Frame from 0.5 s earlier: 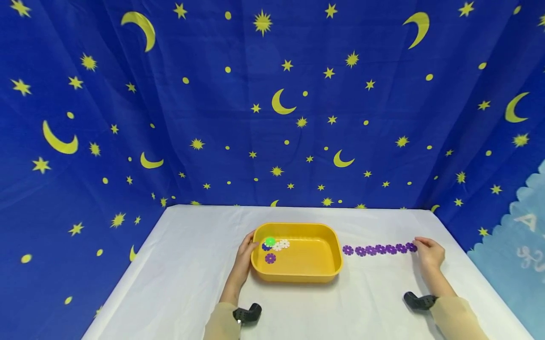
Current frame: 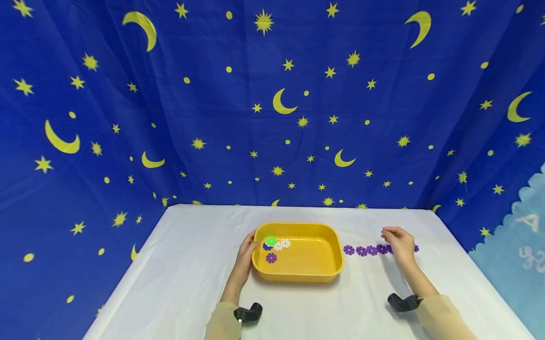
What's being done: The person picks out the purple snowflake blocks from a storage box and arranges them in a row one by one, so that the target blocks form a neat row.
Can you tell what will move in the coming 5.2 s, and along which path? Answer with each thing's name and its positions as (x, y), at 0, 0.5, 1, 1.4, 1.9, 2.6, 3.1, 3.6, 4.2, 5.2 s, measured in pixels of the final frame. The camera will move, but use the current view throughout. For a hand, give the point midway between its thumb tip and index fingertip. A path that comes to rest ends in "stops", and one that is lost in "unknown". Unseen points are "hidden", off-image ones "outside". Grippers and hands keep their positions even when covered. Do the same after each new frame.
purple snowflake block: (271, 258) (271, 258) (271, 258) (271, 258) (271, 258) (270, 259) (272, 259) (276, 251) (312, 226) (393, 228)
right hand: (381, 230) (348, 227) (323, 228) (292, 236) (270, 250) (267, 259) (267, 262) (273, 251) (310, 225) (395, 226)

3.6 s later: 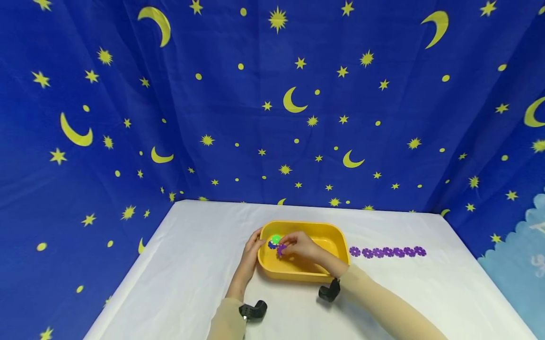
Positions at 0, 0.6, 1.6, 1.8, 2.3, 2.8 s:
purple snowflake block: (282, 250) (318, 226) (401, 231) (413, 237) (430, 247) hidden
right hand: (278, 249) (317, 225) (403, 230) (415, 236) (430, 244) unknown

